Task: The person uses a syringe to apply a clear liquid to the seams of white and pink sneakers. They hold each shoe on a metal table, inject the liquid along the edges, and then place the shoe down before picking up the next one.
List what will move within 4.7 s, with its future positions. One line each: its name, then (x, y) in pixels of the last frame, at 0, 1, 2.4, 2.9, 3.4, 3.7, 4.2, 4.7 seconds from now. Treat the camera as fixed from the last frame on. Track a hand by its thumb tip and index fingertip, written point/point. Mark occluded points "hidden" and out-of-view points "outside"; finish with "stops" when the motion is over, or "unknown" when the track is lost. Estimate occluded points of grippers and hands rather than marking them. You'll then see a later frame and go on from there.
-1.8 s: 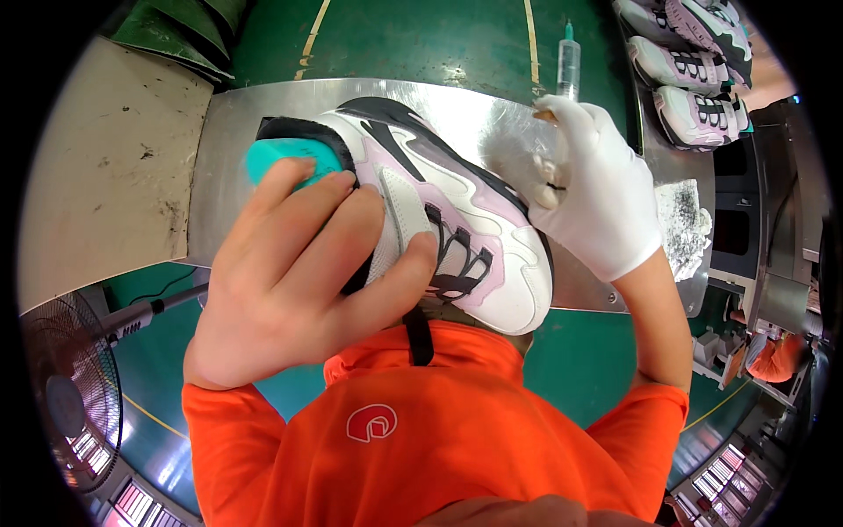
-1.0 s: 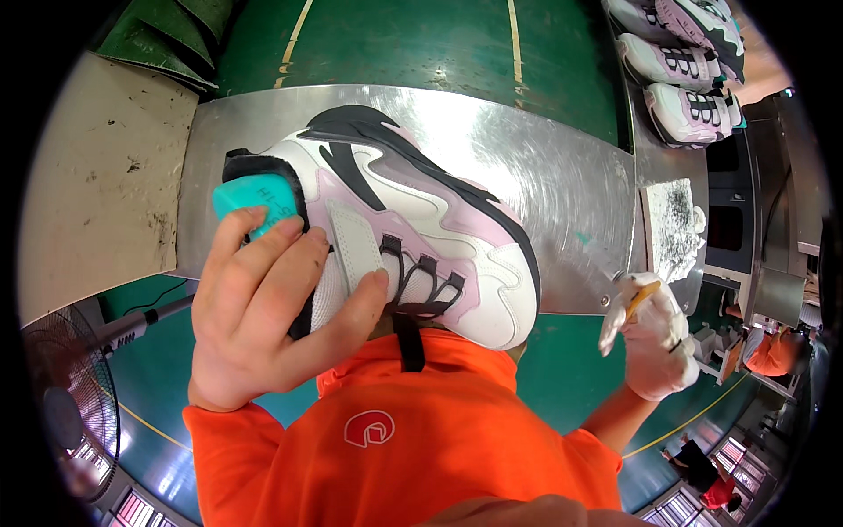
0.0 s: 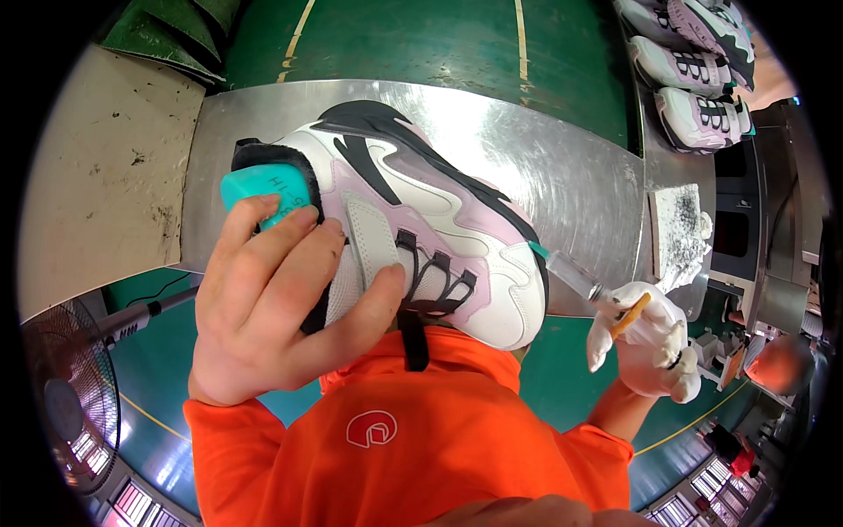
white and pink sneaker: (406, 224) (410, 225) outside outside outside outside outside hidden
white and pink sneaker: (702, 119) (702, 119) (702, 119) (694, 122) (575, 104) (501, 141) (483, 157) (430, 249)
clear syringe with green tip: (573, 275) (575, 137) (660, 284) (661, 247) (659, 239) (653, 246) (658, 249) (619, 268)
left hand: (346, 273)/(381, 275) (345, 270)/(379, 261) outside (716, 126)/(718, 83) (603, 88)/(559, 10) (438, 175)/(457, 109) (388, 138)/(472, 110) (368, 309)/(387, 313)
right hand: (680, 407)/(606, 292) (549, 274)/(571, 156) (587, 286)/(643, 282) (597, 255)/(642, 244) (610, 231)/(651, 228) (605, 251)/(648, 242) (624, 284)/(652, 255) (693, 350)/(630, 277)

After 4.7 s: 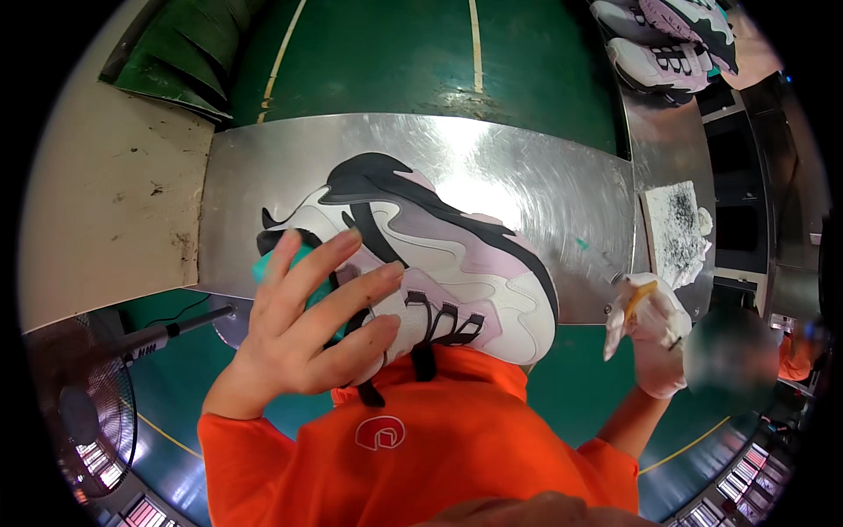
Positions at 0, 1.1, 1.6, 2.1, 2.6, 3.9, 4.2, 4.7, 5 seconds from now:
white and pink sneaker: (421, 263) (452, 253) (447, 253) (451, 250) (455, 256) (434, 255) stops
clear syringe with green tip: (607, 270) (664, 283) (660, 313) (655, 313) (651, 313) (575, 249) stops
left hand: (366, 319)/(382, 320) (396, 317)/(396, 307) (386, 310)/(384, 293) (385, 313)/(380, 279) (394, 296)/(399, 286) (386, 304)/(394, 308) stops
right hand: (687, 344)/(623, 279) (685, 358)/(679, 301) (677, 398)/(673, 337) (621, 362)/(651, 322) (622, 373)/(649, 323) (714, 323)/(627, 286) (719, 324)/(624, 279) (726, 329)/(625, 271) (727, 336)/(620, 270)

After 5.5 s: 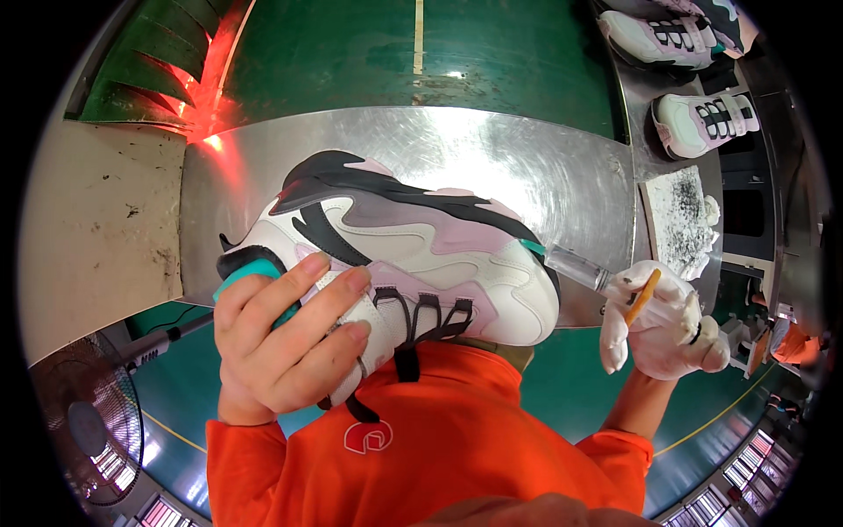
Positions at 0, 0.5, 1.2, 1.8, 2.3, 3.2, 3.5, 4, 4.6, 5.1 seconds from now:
white and pink sneaker: (398, 261) (410, 266) (416, 268) (417, 265) (420, 264) (458, 211) (499, 233) (438, 236) (407, 196) (402, 182)
clear syringe with green tip: (577, 269) (587, 290) (591, 301) (583, 317) (583, 332) (527, 296) (523, 298) (629, 302) (436, 85) (499, 84)
left hand: (342, 322)/(346, 329) (342, 323)/(345, 321) (360, 347)/(366, 348) (374, 337)/(367, 347) (373, 343)/(371, 341) (366, 242)/(381, 152) (481, 256)/(494, 147) (609, 248)/(597, 174) (275, 60)/(325, 28) (285, 63)/(331, 45)
right hand: (732, 374)/(611, 279) (710, 387)/(621, 288) (672, 400)/(620, 321) (641, 428)/(603, 340) (614, 453)/(584, 356) (475, 409)/(511, 341) (471, 406)/(513, 335) (597, 431)/(625, 338) (653, 311)/(482, 106) (652, 233)/(520, 97)

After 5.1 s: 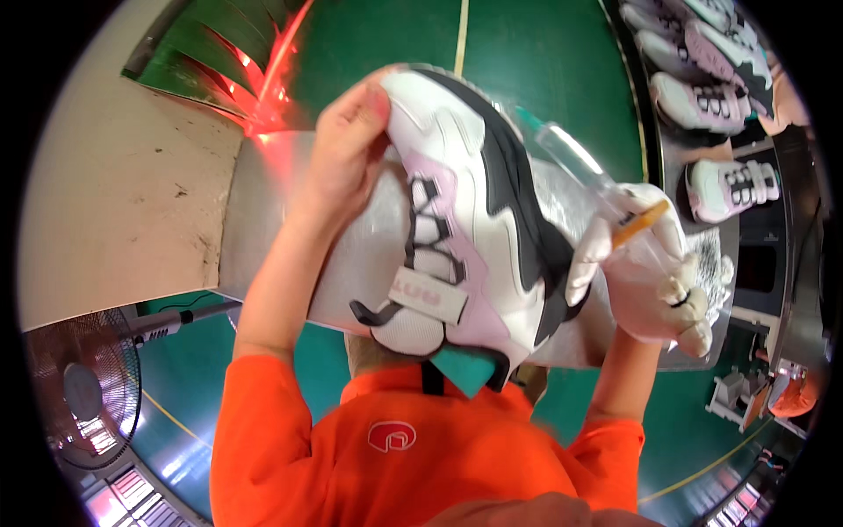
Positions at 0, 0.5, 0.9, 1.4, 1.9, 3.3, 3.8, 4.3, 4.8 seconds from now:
white and pink sneaker: (468, 224) (475, 225) (476, 229) (470, 230) (480, 228) (608, 324) (628, 290) (628, 363) (640, 373)
clear syringe with green tip: (577, 161) (602, 48) (648, 21) (673, 62) (688, 39) hidden (714, 321) (742, 317) (770, 313)
left hand: (376, 88)/(414, 76) (388, 86)/(428, 69) (393, 87)/(432, 67) (383, 90)/(424, 66) (392, 83)/(425, 65) (708, 264)/(713, 169) (730, 204)/(727, 152) (718, 338)/(751, 254) (721, 346)/(759, 284)
right hand: (675, 303)/(589, 172) (517, 144)/(586, 57) (537, 77)/(620, 30) (577, 99)/(645, 60) (572, 104)/(656, 36) (771, 308)/(815, 260) (710, 349)/(714, 311) unknown

